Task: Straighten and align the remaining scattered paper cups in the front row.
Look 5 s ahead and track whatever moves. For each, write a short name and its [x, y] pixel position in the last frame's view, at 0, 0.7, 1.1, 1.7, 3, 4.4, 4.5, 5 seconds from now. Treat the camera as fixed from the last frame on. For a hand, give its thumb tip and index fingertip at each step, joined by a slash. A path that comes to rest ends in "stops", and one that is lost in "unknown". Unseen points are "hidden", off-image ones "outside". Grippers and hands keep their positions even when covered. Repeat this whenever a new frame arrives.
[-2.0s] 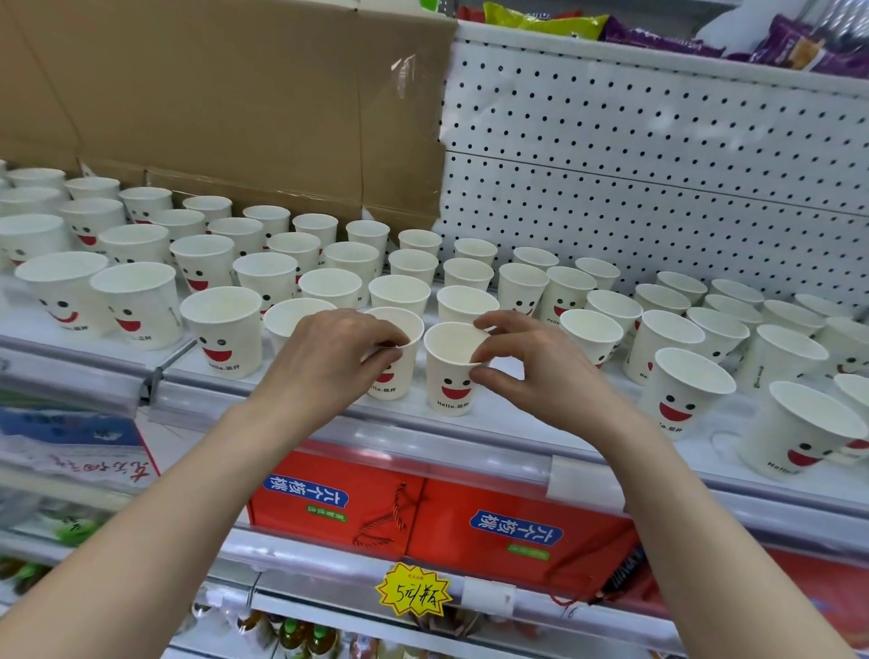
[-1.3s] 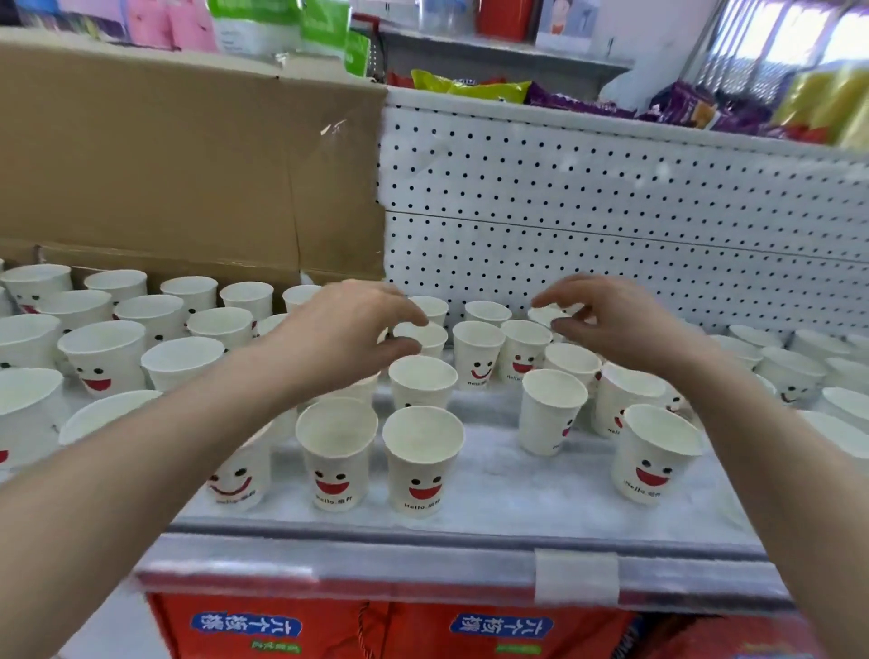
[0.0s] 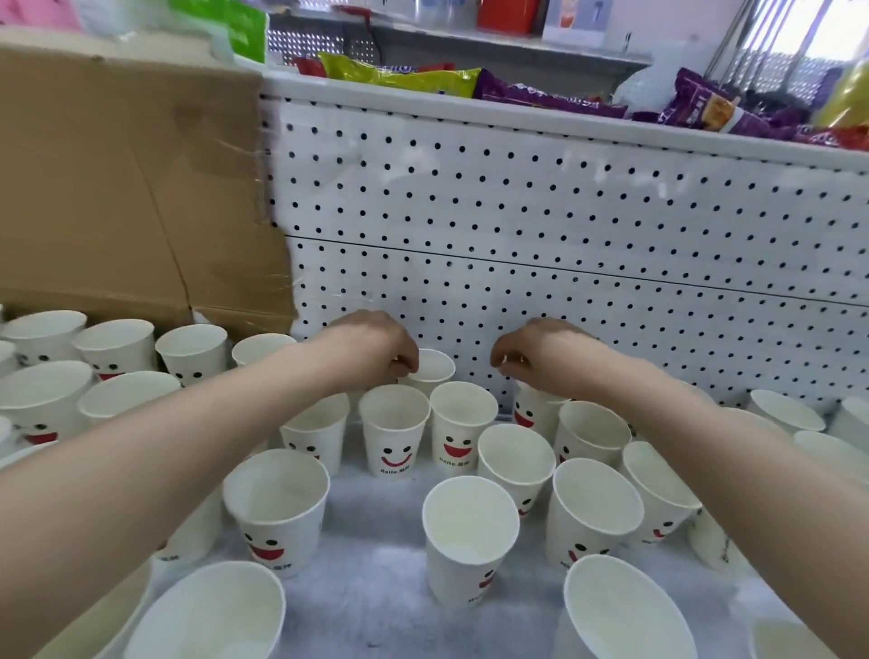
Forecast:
white smiley paper cup: [429, 371] [417, 370] [425, 371] [413, 377] [413, 382] [404, 375] stops
white smiley paper cup: [462, 424] [486, 397] [473, 395] [478, 402] [478, 393] [477, 385] stops
white smiley paper cup: [394, 429] [394, 429] [394, 429] [399, 433] [401, 464] [404, 445] stops
white smiley paper cup: [516, 466] [516, 466] [516, 466] [513, 465] [515, 462] [491, 435] [487, 434] [471, 440]
left hand: [402, 367]/[413, 368] [396, 369]/[401, 373] [406, 375]/[414, 377] [384, 443]/[378, 430] [388, 383]/[392, 378] [391, 444]/[384, 430] [390, 432]/[382, 422] [387, 439]/[388, 430]
right hand: [503, 361]/[495, 363] [472, 377]/[488, 377] [472, 389]/[482, 388] [513, 486]/[512, 482] [495, 393]/[494, 386] [539, 436]/[493, 433] [524, 434]/[500, 438] [478, 452]/[486, 450]

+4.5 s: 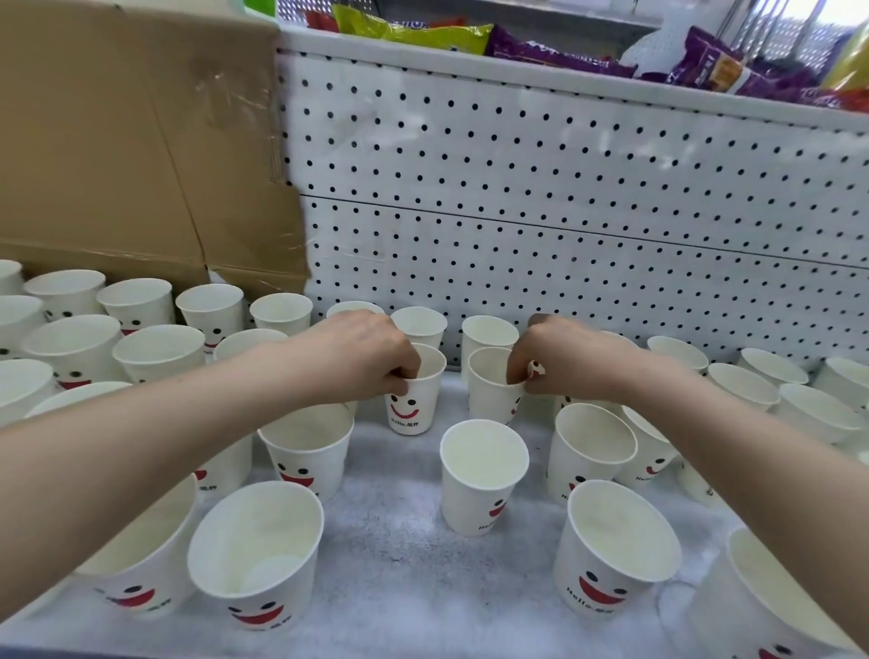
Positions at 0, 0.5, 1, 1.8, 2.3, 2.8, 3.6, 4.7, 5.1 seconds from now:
white smiley paper cup: [482, 476] [482, 476] [482, 476] [482, 476] [482, 476] [485, 472] [423, 490] [421, 522] [421, 522]
white smiley paper cup: [591, 450] [591, 450] [591, 450] [591, 450] [591, 450] [590, 454] [511, 496] [531, 492] [539, 491]
white smiley paper cup: [615, 548] [615, 548] [615, 548] [615, 548] [615, 548] [615, 548] [615, 548] [615, 548] [598, 568]
white smiley paper cup: [767, 598] [767, 598] [767, 598] [767, 598] [767, 598] [767, 598] [767, 598] [767, 598] [718, 585]
left hand: [406, 381]/[398, 372] [402, 386]/[403, 379] [425, 399]/[413, 377] [405, 335]/[409, 331] [434, 326]/[454, 313] [487, 488]/[475, 471] [405, 483]/[390, 478] [609, 593]/[625, 536] [636, 646]/[619, 615]
right hand: [531, 382]/[508, 387] [488, 397]/[495, 396] [496, 356]/[493, 358] [504, 343]/[495, 341] [533, 327]/[508, 310] [566, 446]/[588, 444] [534, 518]/[529, 506] [779, 544]/[768, 539] [752, 633]/[753, 631]

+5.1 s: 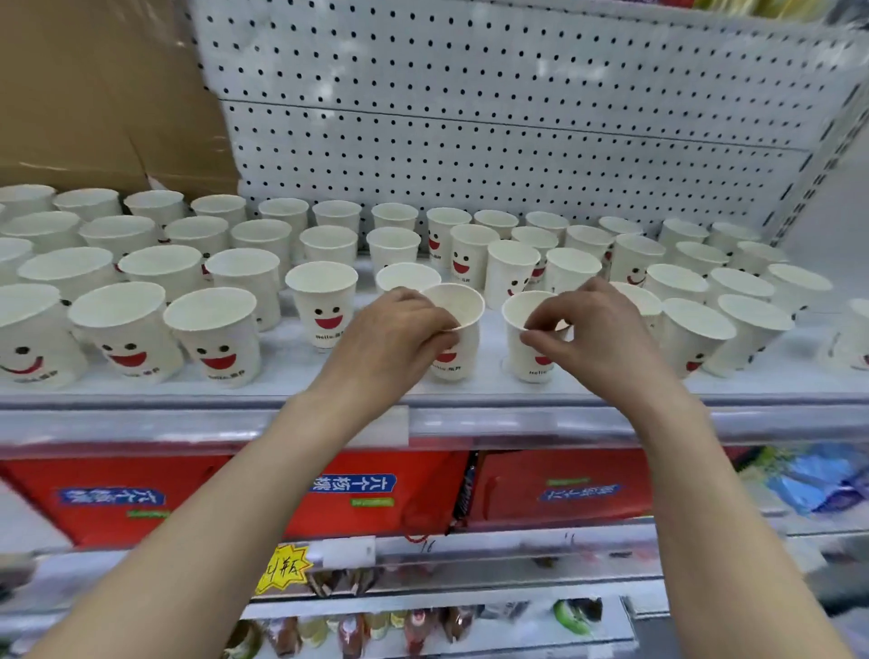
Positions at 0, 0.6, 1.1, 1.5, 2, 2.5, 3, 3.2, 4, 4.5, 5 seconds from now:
white smiley paper cup: [323, 302] [323, 302] [323, 302] [323, 302] [323, 302] [324, 281] [324, 273] stops
white smiley paper cup: [452, 332] [318, 340] [324, 344] [324, 347] [324, 347] [324, 347] [326, 348] [335, 344] [330, 338] stops
white smiley paper cup: [532, 337] [414, 340] [418, 342] [423, 343] [423, 343] [423, 343] [419, 341] [418, 342] [403, 331] stops
white smiley paper cup: [445, 235] [445, 235] [445, 235] [445, 235] [445, 235] [445, 235] [445, 235] [445, 235] [445, 235] [445, 235] [456, 221]
left hand: [451, 339]/[448, 334] [311, 337]/[312, 334] [325, 343]/[326, 343] [337, 341]/[332, 328] [323, 262]/[335, 247] [322, 250]/[335, 246] [348, 338]/[341, 280] [344, 355]/[341, 297] [349, 342]/[340, 291] [435, 215]/[450, 188] [428, 221]/[433, 224]
right hand: [525, 334]/[527, 334] [405, 330]/[408, 331] [404, 340]/[406, 335] [396, 322]/[402, 323] [413, 274]/[421, 270] [417, 261]/[417, 261] [379, 338]/[410, 289] [386, 350]/[412, 286] [383, 319]/[410, 257] [536, 194]/[518, 187] [503, 230]/[522, 223]

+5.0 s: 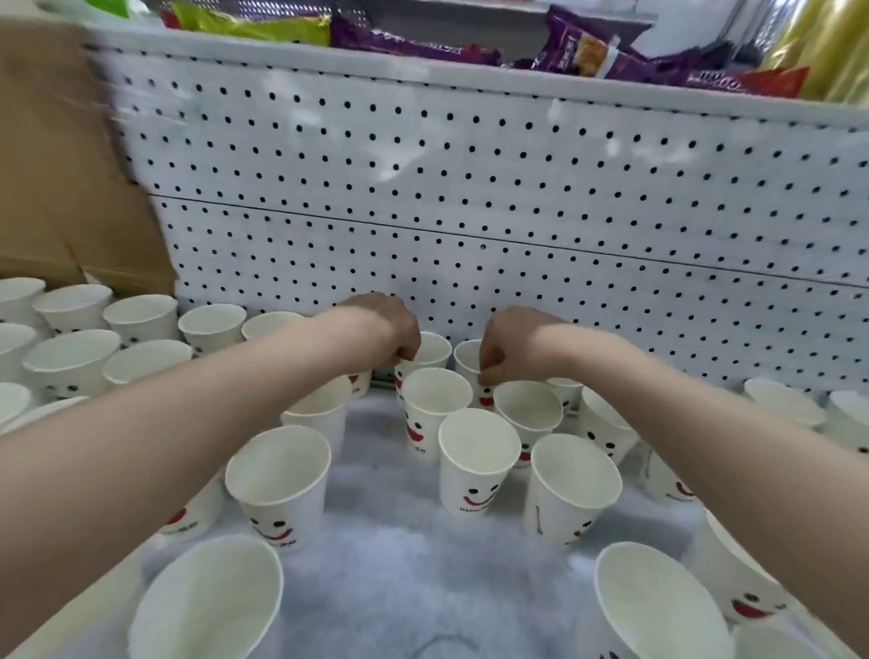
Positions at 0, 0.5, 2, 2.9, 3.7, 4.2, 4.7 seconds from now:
white smiley paper cup: [433, 409] [433, 409] [424, 448] [415, 421] stops
white smiley paper cup: [477, 461] [477, 461] [446, 555] [449, 553] [449, 553] [411, 534] [406, 513]
white smiley paper cup: [474, 370] [496, 376] [508, 372] stops
white smiley paper cup: [528, 414] [528, 414] [528, 414] [513, 448] [516, 424] stops
white smiley paper cup: [569, 489] [569, 489] [569, 489] [569, 489] [569, 489] [529, 530] [517, 524]
left hand: [384, 356]/[390, 361] [416, 359]/[405, 360] [403, 436]/[400, 438] [387, 416]/[398, 407] [442, 468]/[446, 443] [388, 539]/[363, 530] [380, 511]/[375, 512]
right hand: [487, 379]/[511, 378] [503, 379]/[532, 377] [444, 616]/[450, 589] [507, 428]/[523, 437] [539, 441]/[544, 442] [499, 521]/[531, 521] [540, 544]/[537, 547]

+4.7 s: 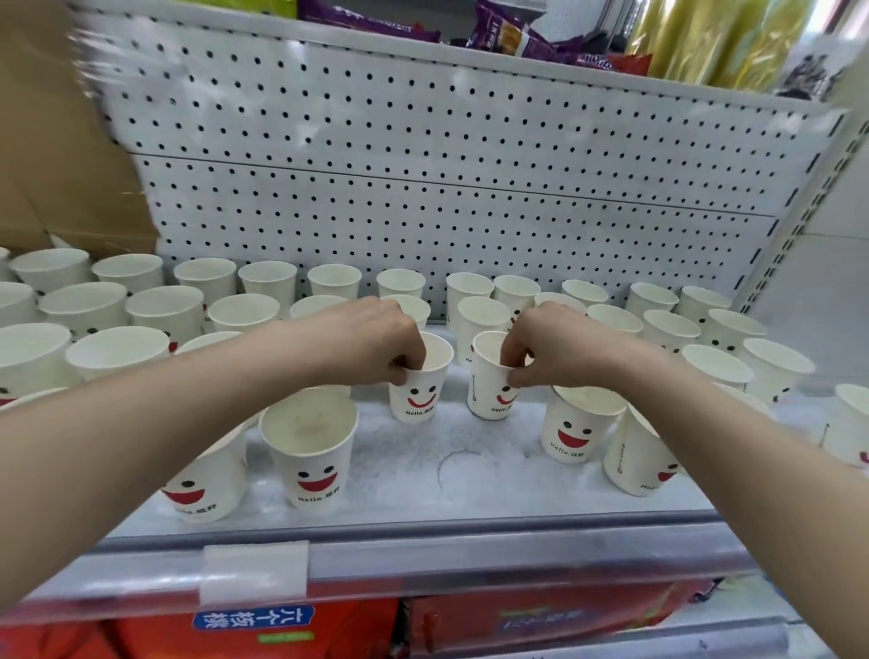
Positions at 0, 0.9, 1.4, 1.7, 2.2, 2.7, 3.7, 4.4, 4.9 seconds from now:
white smiley paper cup: [420, 376] [479, 384] stops
white smiley paper cup: [496, 375] [508, 361] [508, 361] [508, 361] [508, 361] [508, 361] hidden hidden hidden
white smiley paper cup: [580, 423] [580, 423] [581, 417] [534, 443] [433, 453] [434, 450] hidden hidden [457, 459]
white smiley paper cup: [644, 452] [644, 452] [644, 452] [641, 443] [531, 440] [525, 442] [487, 456] stops
white smiley paper cup: [515, 291] [515, 291] [515, 291] [515, 291] [515, 291] [515, 291] [521, 301] [560, 288] [586, 286]
white smiley paper cup: [558, 303] [558, 303] [558, 303] [558, 303] [558, 303] [558, 303] [558, 303] [558, 303] [566, 338]
white smiley paper cup: [584, 294] [584, 294] [584, 294] [584, 294] [584, 294] [584, 294] [591, 292] [622, 296] [655, 290]
left hand: [403, 373]/[400, 373] [421, 373]/[446, 342] [598, 425]/[605, 398] [564, 466]/[541, 461] [448, 461]/[439, 460] [446, 455]/[441, 450] [516, 293]/[527, 279] [538, 284]/[559, 281] [567, 334]/[561, 334]
right hand: [515, 376]/[513, 378] [523, 338]/[522, 338] [647, 403]/[648, 405] [679, 469]/[675, 466] [541, 459]/[580, 458] [530, 467]/[572, 458] [616, 291]/[594, 282] [634, 290]/[616, 292] [656, 337]/[644, 336]

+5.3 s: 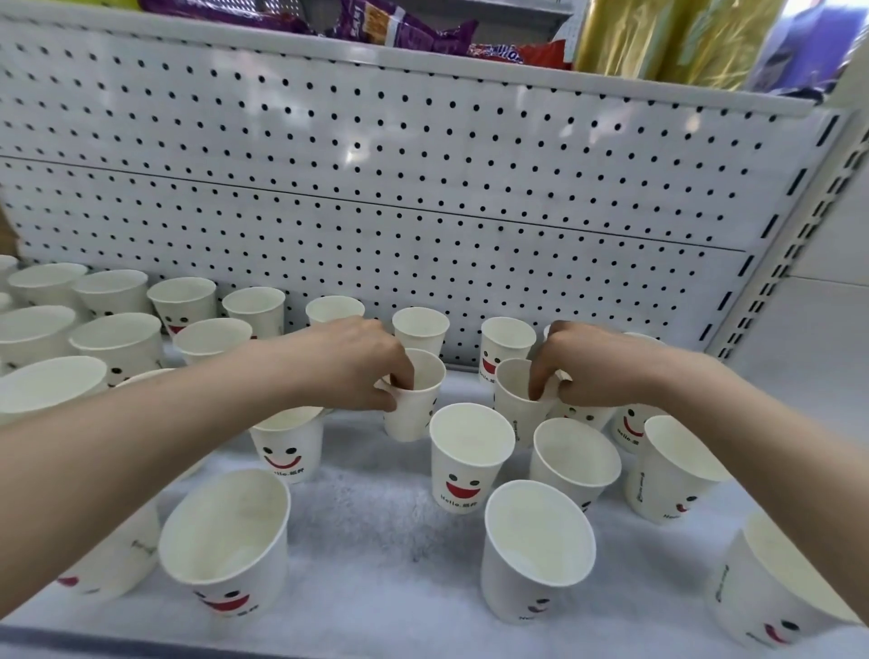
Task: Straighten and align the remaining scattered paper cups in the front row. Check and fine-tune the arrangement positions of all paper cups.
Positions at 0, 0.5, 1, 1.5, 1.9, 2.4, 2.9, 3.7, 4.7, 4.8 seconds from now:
white smiley paper cup: [413, 395] [407, 413] [404, 414] [404, 414] [408, 415] [418, 384] stops
white smiley paper cup: [524, 399] [531, 412] [532, 405] [532, 405] [527, 407] [501, 381] stops
white smiley paper cup: [470, 457] [470, 457] [470, 457] [470, 457] [470, 457] [470, 457] [470, 457] [408, 469] [411, 497] [411, 497]
white smiley paper cup: [573, 462] [573, 462] [573, 462] [573, 462] [573, 462] [573, 462] [573, 462] [511, 450] [535, 484] [535, 484]
left hand: [395, 402]/[404, 390] [413, 379]/[409, 376] [403, 329]/[405, 329] [409, 332]/[422, 321] [404, 425]/[408, 403] [402, 383]/[408, 374] [419, 387]/[433, 368] [386, 465]/[378, 457] [562, 607]/[556, 571] [546, 612]/[533, 585]
right hand: [565, 384]/[524, 400] [524, 373]/[521, 388] [499, 345]/[497, 345] [500, 338]/[493, 328] [510, 414]/[537, 414] [541, 372]/[500, 375] [527, 371]/[508, 365] [542, 461]/[538, 460] [712, 560]/[727, 523] [734, 603]/[757, 550]

